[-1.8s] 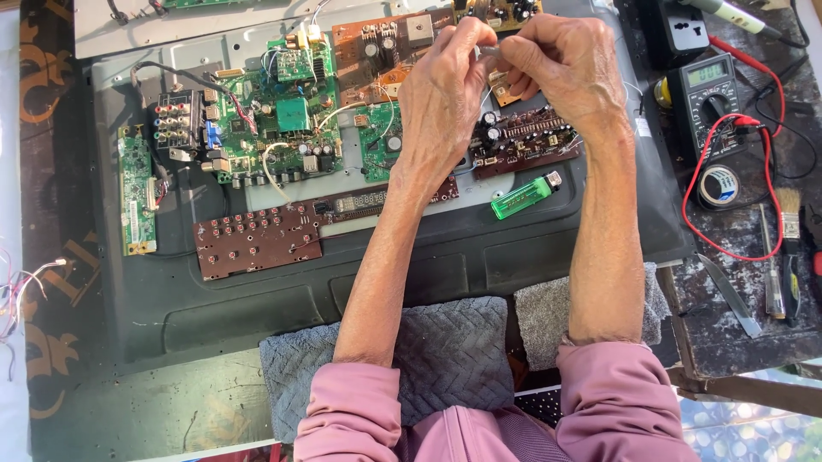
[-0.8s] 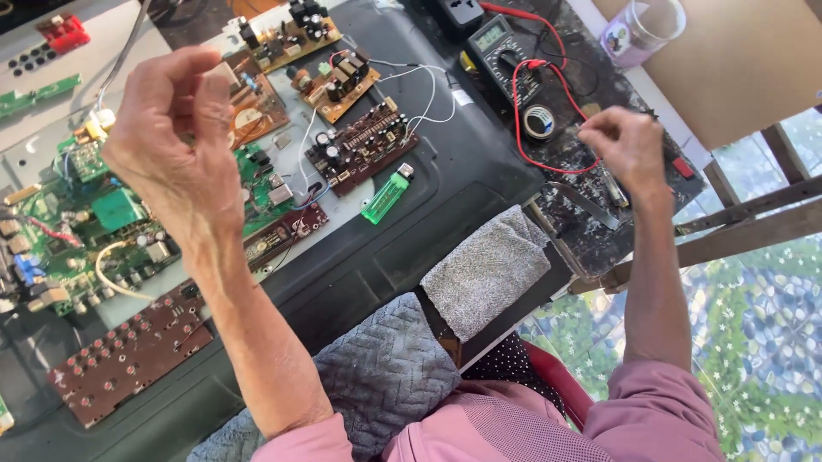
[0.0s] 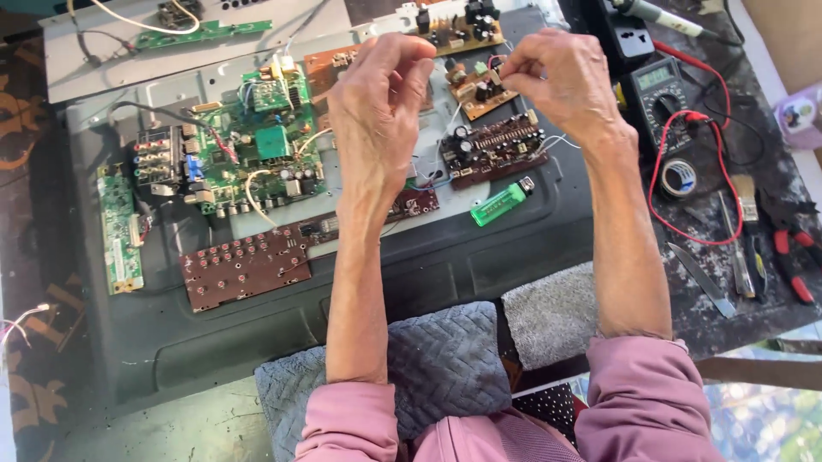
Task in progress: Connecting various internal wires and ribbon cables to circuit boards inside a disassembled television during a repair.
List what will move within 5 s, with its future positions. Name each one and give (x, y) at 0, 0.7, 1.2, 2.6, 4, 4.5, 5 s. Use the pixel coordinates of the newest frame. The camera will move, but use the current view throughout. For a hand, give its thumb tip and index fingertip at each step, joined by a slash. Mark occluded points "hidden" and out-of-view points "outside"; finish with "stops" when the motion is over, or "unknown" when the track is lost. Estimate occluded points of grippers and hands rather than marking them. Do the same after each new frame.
left hand: (428, 59)/(434, 60) (429, 59)/(435, 59) (429, 55)/(435, 58) (387, 49)/(390, 83) (272, 46)/(297, 42) (270, 52)/(282, 35) (357, 50)/(367, 39)
right hand: (504, 85)/(504, 83) (476, 104)/(468, 96) (508, 94)/(497, 61) (454, 123)/(454, 120) (391, 146)/(388, 146) (396, 145)/(393, 146) (388, 143)/(369, 129)

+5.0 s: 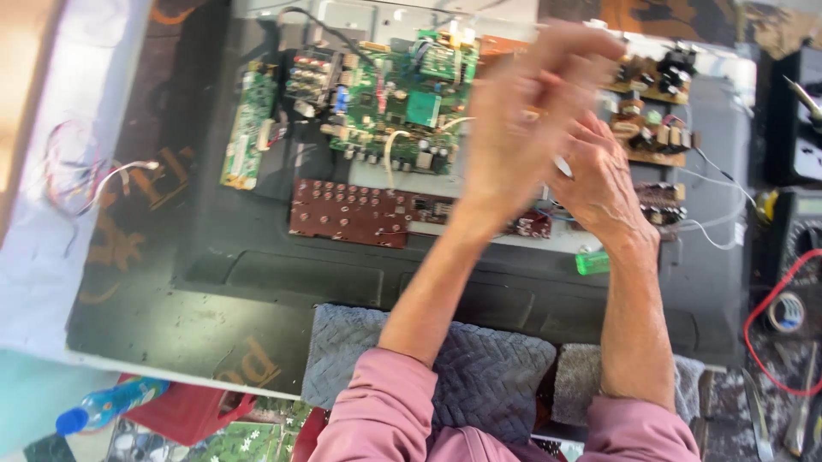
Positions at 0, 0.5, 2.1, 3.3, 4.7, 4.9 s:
left hand: (642, 90)/(658, 83) (734, 176)/(755, 151) (704, 163)/(715, 148) (664, 114)/(689, 96) (502, 193)/(506, 190) (501, 192)/(502, 187)
right hand: (552, 164)/(538, 141) (505, 171)/(501, 165) (704, 183)/(695, 180) (532, 171)/(536, 171) (518, 164)/(518, 161) (530, 163)/(527, 151)

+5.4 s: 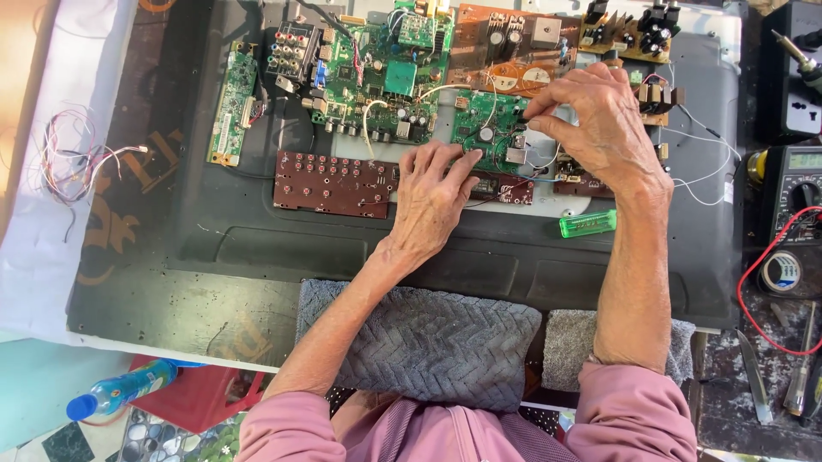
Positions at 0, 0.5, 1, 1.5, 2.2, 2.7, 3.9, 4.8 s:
left hand: (473, 177)/(475, 155) (478, 190)/(470, 160) (481, 195)/(472, 162) (427, 167)/(431, 145) (328, 148)/(334, 122) (327, 144)/(330, 118) (298, 123)/(325, 139) (324, 128)/(345, 136)
right hand: (530, 124)/(530, 119) (516, 129)/(515, 127) (511, 129)/(515, 128) (521, 132)/(516, 126) (523, 131)/(518, 127) (521, 131)/(517, 127) (523, 126)/(526, 116) (533, 115)/(536, 110)

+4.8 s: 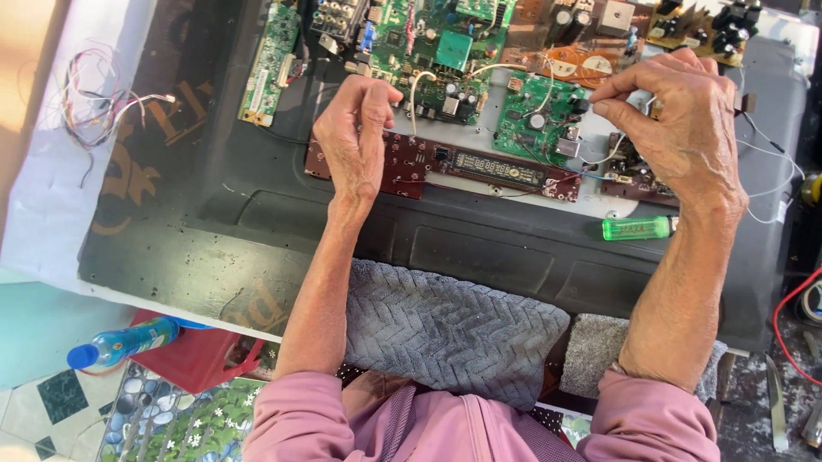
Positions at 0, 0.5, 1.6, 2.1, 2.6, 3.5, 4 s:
left hand: (383, 90)/(401, 102) (381, 85)/(398, 99) (398, 91)/(411, 95) (403, 89)/(416, 99) (406, 90)/(420, 101) (411, 94)/(422, 103) (476, 197)/(467, 189)
right hand: (599, 105)/(604, 99) (597, 107)/(603, 96) (569, 128)/(570, 125) (535, 148)/(538, 144) (540, 142)/(539, 136) stops

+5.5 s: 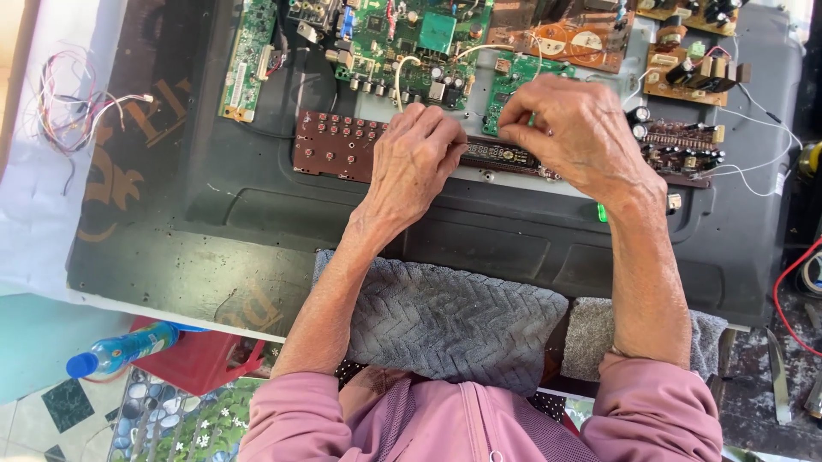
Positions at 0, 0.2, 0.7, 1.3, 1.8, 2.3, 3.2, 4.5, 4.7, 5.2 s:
thin dark wire: (483, 144) (471, 149) (442, 140) (449, 132) (445, 140) (445, 142) (444, 146) (470, 150) stops
left hand: (461, 139)/(455, 141) (459, 137)/(452, 141) (386, 95)/(390, 87) (404, 98)/(397, 98) (407, 98)/(395, 101) (403, 99)/(389, 76) (402, 97)/(394, 87) (461, 122)/(455, 119) stops
right hand: (500, 135)/(498, 127) (486, 151)/(488, 150) (487, 144)/(483, 142) (487, 150)/(488, 147) (486, 153)/(490, 152) (485, 153)/(489, 151) (487, 152)/(488, 146) stops

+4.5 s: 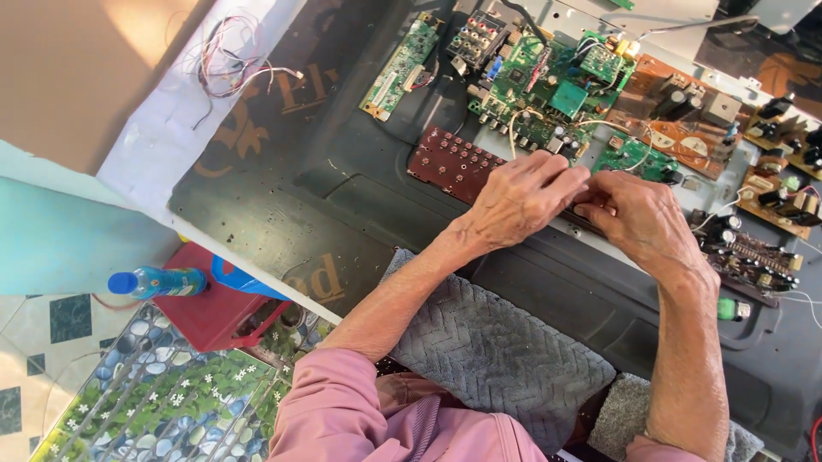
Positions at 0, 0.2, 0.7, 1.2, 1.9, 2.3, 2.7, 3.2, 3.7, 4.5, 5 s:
thin dark wire: (575, 205) (575, 205) (578, 206) (586, 205) (605, 212) stops
left hand: (585, 179)/(581, 175) (580, 179)/(580, 176) (580, 179)/(580, 177) (582, 187)/(589, 180) (607, 214)/(607, 205) (609, 220)/(613, 209) (613, 221)/(614, 212) (620, 224)/(615, 216) (624, 225)/(620, 218) (621, 229)/(618, 218) (623, 233)/(622, 217)
right hand: (594, 211)/(584, 204) (591, 211)/(582, 201) (589, 210)/(585, 204) (585, 203)/(588, 203) (586, 213)/(586, 203) (581, 213)/(587, 205) (584, 213)/(589, 207) (584, 215)/(589, 207) (587, 214)/(592, 208) (601, 212)/(599, 210) (591, 214)/(590, 208)

